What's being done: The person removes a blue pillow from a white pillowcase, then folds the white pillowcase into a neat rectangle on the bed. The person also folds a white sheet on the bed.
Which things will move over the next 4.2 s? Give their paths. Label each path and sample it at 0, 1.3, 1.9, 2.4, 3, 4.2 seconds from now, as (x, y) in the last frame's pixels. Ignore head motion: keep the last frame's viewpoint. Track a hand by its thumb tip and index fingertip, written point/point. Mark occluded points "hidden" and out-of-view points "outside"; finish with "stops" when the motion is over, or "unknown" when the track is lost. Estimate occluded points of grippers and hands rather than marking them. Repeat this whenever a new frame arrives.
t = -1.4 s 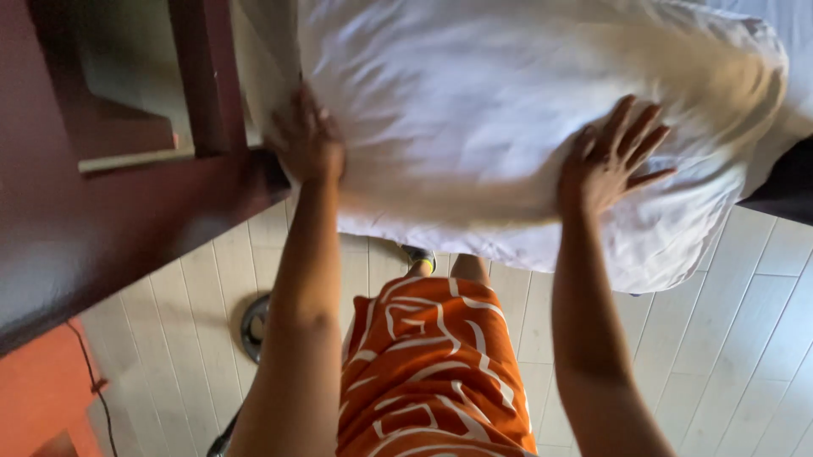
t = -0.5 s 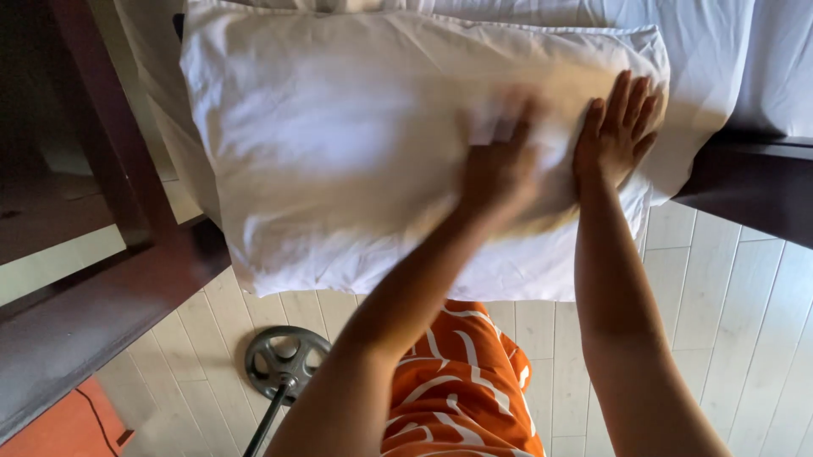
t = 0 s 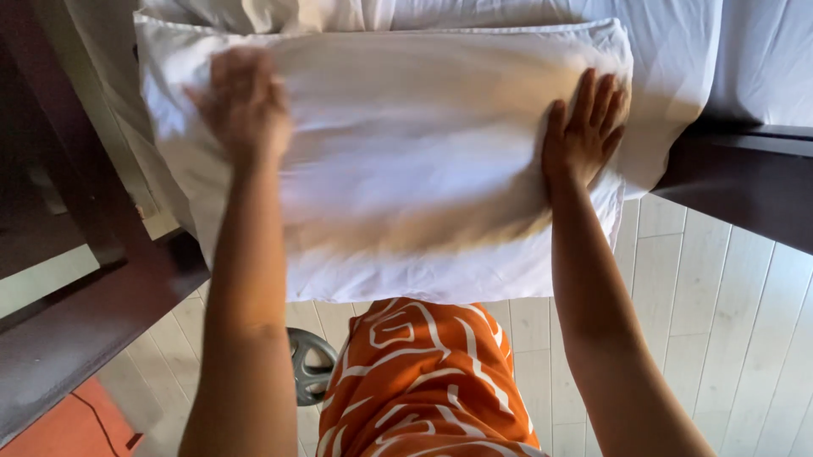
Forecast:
white pillowcase: (400, 159) (400, 159) (400, 159) (400, 159) (435, 163) outside
left hand: (286, 78)/(271, 59) (247, 63)/(232, 39) (514, 221)/(512, 182) (223, 190)/(212, 186) (425, 41)/(425, 19) unknown
right hand: (556, 105)/(595, 73) (534, 162)/(570, 132) (515, 169)/(543, 137) (610, 224)/(652, 218) (449, 279)/(440, 273) (730, 268)/(705, 260)

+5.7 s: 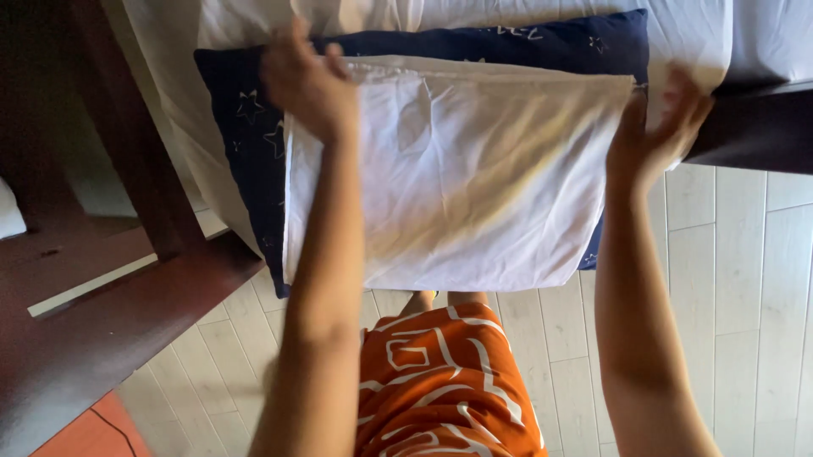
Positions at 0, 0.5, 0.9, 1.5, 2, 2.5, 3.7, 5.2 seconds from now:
left hand: (342, 56)/(307, 25) (546, 144)/(537, 101) (348, 104)/(317, 74) (342, 104)/(311, 74) (405, 105)/(372, 76) (422, 170)/(409, 138) (302, 183)/(277, 154) (300, 86)/(285, 94)
right hand: (629, 103)/(654, 77) (558, 125)/(582, 87) (552, 125)/(565, 87) (503, 129)/(527, 89) (559, 126)/(596, 93) (555, 125)/(592, 95) (534, 253)/(557, 222) (631, 132)/(636, 141)

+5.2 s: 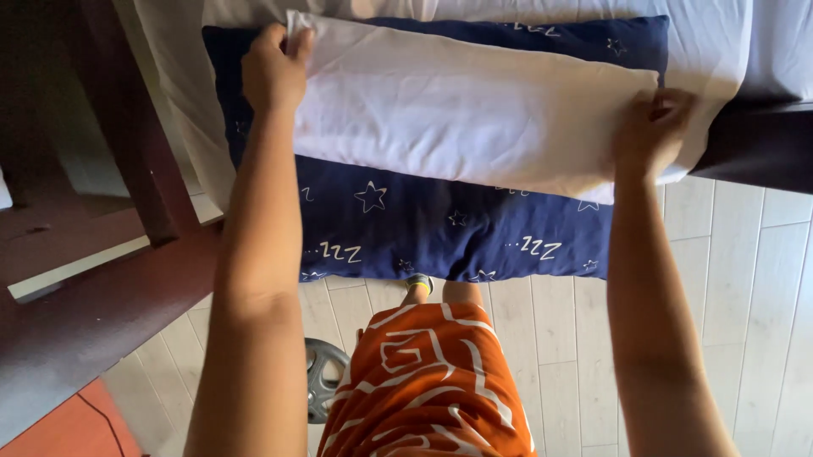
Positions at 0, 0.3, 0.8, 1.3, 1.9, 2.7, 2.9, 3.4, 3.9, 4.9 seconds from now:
white pillowcase: (467, 109) (448, 110) (448, 110) (448, 110) (448, 110) (441, 115) (400, 155) (413, 189) (394, 199) (394, 199)
left hand: (306, 31)/(289, 39) (519, 98)/(505, 50) (455, 92)/(450, 51) (317, 99)/(300, 69) (315, 97)/(295, 65) (270, 65)/(262, 44) (230, 108)/(220, 103) (324, 141)/(325, 116) (487, 130)/(463, 87) (294, 156)/(257, 134)
right hand: (642, 99)/(646, 109) (567, 120)/(585, 78) (564, 121)/(580, 78) (413, 116)/(422, 72) (549, 122)/(587, 87) (655, 101)/(670, 76) (726, 128)/(690, 85) (596, 143)/(587, 121) (510, 128)/(535, 86) (376, 159)/(380, 114)

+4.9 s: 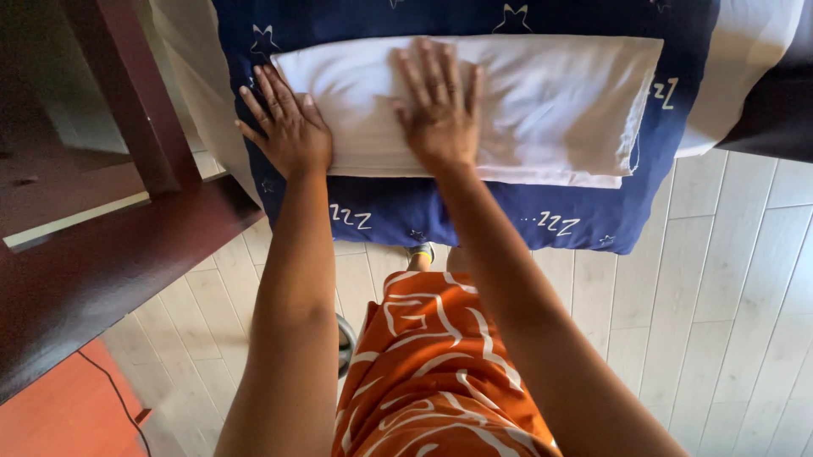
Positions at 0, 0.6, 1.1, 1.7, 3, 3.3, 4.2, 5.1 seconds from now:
white pillowcase: (476, 108) (476, 108) (476, 108) (476, 108) (486, 24) (485, 90) (451, 115) (451, 115)
left hand: (307, 97)/(266, 69) (305, 97)/(266, 69) (555, 110)/(532, 52) (322, 94)/(291, 53) (232, 23)/(223, 16) (281, 141)/(300, 128) (463, 90)/(451, 42) (301, 93)/(271, 58)
right hand: (395, 105)/(404, 52) (559, 82)/(596, 39) (555, 90)/(590, 50) (535, 80)/(575, 33) (742, 46)/(763, 21) (694, 168)/(664, 151) (546, 98)/(576, 52) (522, 88)/(562, 41)

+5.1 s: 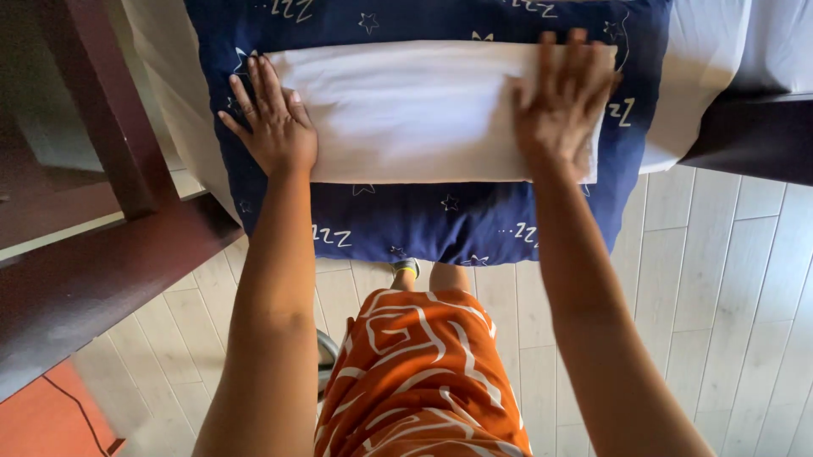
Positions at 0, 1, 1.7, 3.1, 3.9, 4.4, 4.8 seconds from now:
white pillowcase: (438, 112) (465, 44) (445, 115) (538, 120) stops
left hand: (292, 93)/(262, 59) (224, 43)/(218, 30) (285, 127)/(270, 119) (508, 34)/(502, 22) (527, 111)/(520, 61) (296, 108)/(245, 84) (264, 117)/(238, 116)
right hand: (508, 82)/(545, 35) (694, 48)/outside (534, 122)/(542, 83) (513, 163)/(520, 143) (534, 104)/(556, 56) (593, 130)/(627, 123) (590, 144)/(585, 144)

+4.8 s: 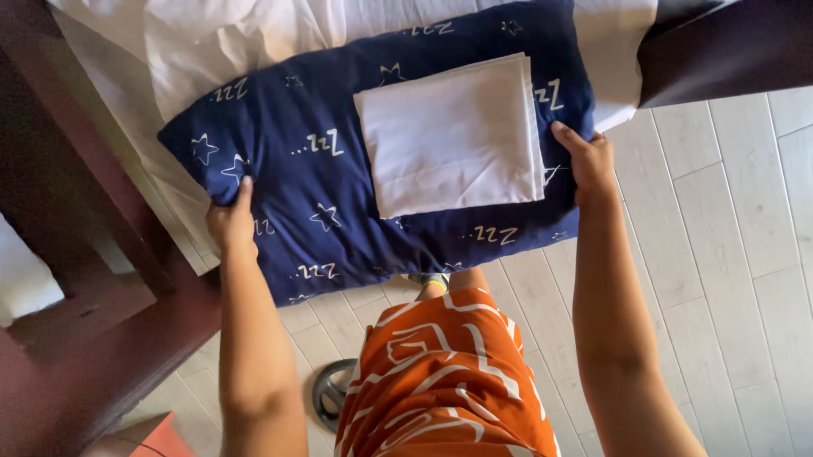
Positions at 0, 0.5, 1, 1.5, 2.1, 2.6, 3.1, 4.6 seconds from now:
white pillowcase: (451, 137) (451, 137) (564, 26) (566, 50) (552, 54) (552, 54) (566, 64) (525, 68)
blue pillow with stars and Zzz print: (396, 155) (498, 94) (471, 71) stops
left hand: (247, 179)/(230, 183) (321, 155)/(287, 150) (509, 58)/(464, 13) (485, 54)/outside (586, 131)/(590, 98) (526, 149)/(528, 90) (520, 6)/outside (452, 32)/outside
right hand: (557, 124)/(557, 123) (731, 27)/outside (564, 40)/outside (639, 101)/(669, 75) (628, 38)/(626, 2) (530, 105)/(553, 55) (610, 47)/outside (580, 117)/(607, 107)

